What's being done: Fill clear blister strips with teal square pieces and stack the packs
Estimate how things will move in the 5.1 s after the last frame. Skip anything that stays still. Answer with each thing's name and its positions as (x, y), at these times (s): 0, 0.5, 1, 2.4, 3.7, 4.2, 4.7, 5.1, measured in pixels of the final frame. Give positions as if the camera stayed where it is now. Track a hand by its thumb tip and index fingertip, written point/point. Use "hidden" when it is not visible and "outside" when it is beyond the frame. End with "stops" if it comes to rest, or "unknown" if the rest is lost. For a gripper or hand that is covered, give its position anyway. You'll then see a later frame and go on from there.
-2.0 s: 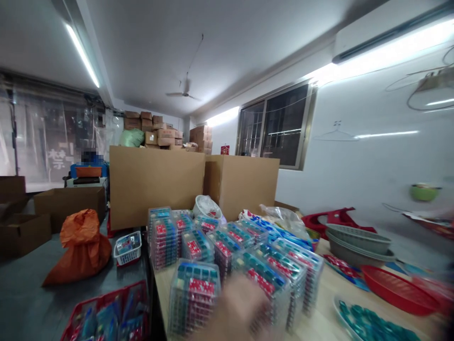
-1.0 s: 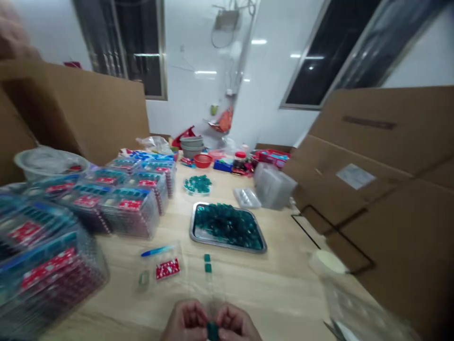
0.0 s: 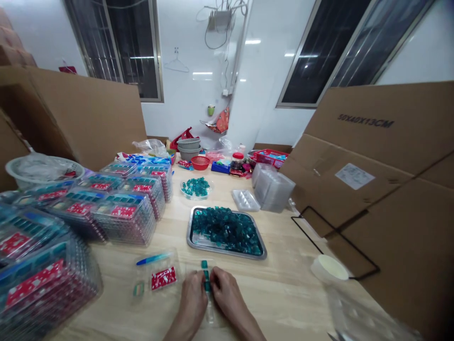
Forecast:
teal square piece: hidden hidden (208, 278) (207, 299) stops
teal square piece: hidden hidden hidden hidden (205, 263) (209, 280) (214, 302) (212, 320)
left hand: (200, 283)/(210, 284) (199, 282)/(206, 281) (211, 281)/(209, 276) (199, 301)/(206, 300) (207, 272)/(205, 274) unknown
right hand: (217, 282)/(211, 284) (218, 240)/(213, 237) (208, 287)/(209, 277) (215, 298)/(213, 297) (207, 272)/(209, 265) (163, 230)/(158, 235) unknown

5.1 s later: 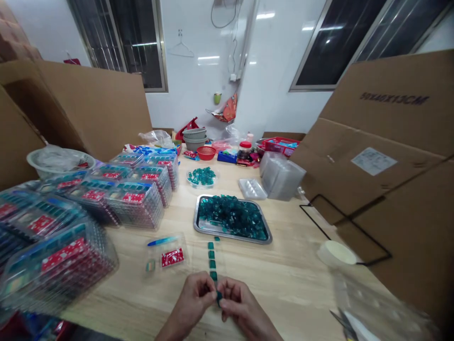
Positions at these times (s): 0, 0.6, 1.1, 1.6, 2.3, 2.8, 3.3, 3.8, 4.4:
clear blister tray: (214, 268) (214, 268) (214, 269) (214, 270) (214, 269) (214, 272) (211, 273) (204, 298) (206, 301)
teal square piece: (212, 264) (212, 264) (212, 264) (212, 264) (212, 264) (212, 264) (212, 264) (203, 292) (204, 295)
teal square piece: (214, 276) (214, 276) (214, 276) (214, 276) (214, 276) (214, 276) (214, 276) (202, 305) (203, 308)
teal square piece: (219, 296) (217, 304) (215, 289) (213, 290) (213, 290) (213, 290) (213, 290) (200, 319) (200, 323)
left hand: (216, 297)/(214, 298) (215, 302)/(212, 294) (207, 285)/(214, 286) (205, 281)/(212, 291) (207, 291)/(211, 287) unknown
right hand: (220, 306)/(220, 298) (221, 305)/(221, 295) (224, 288)/(219, 289) (225, 291)/(221, 292) (219, 241)/(216, 247) unknown

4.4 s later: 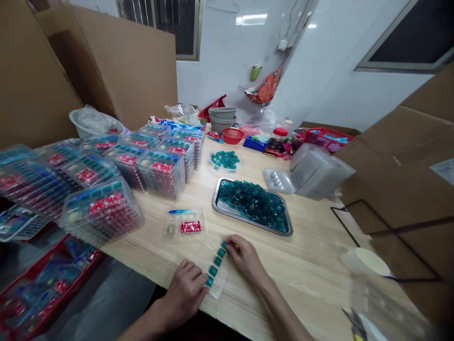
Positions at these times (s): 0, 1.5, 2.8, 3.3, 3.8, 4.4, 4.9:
clear blister tray: (216, 266) (192, 271) (205, 266) (204, 265) (207, 271) stops
teal square piece: (218, 261) (192, 275) (204, 260) (203, 257) (206, 261) (204, 256) (203, 258)
teal square piece: (213, 271) (183, 271) (194, 261) stops
teal square piece: (209, 281) (174, 268) (185, 261) stops
left hand: (205, 285)/(209, 282) (164, 274)/(177, 264) (185, 257)/(183, 257) (184, 256)/(181, 255) unknown
right hand: (229, 246)/(226, 246) (219, 284)/(215, 278) (234, 241)/(225, 237) (228, 245)/(225, 244) (228, 246)/(228, 252) (225, 242)/(226, 247) (222, 241)/(223, 251)

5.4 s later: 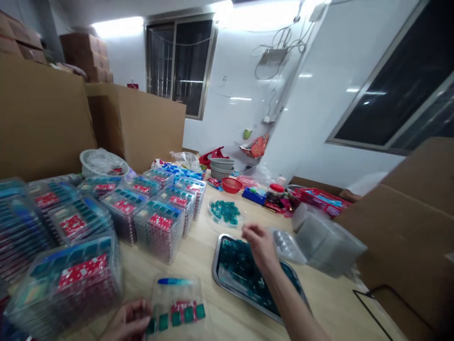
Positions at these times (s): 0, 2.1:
clear blister tray: (177, 320) (91, 276)
blister pack with red dice and blue pen: (177, 302) (83, 290)
teal square piece: (176, 319) (95, 264)
teal square piece: (163, 322) (75, 272)
teal square piece: (150, 326) (49, 282)
left hand: (153, 315)/(151, 313) (30, 303)/(41, 276)
right hand: (243, 226)/(245, 228) (131, 256)/(131, 243)

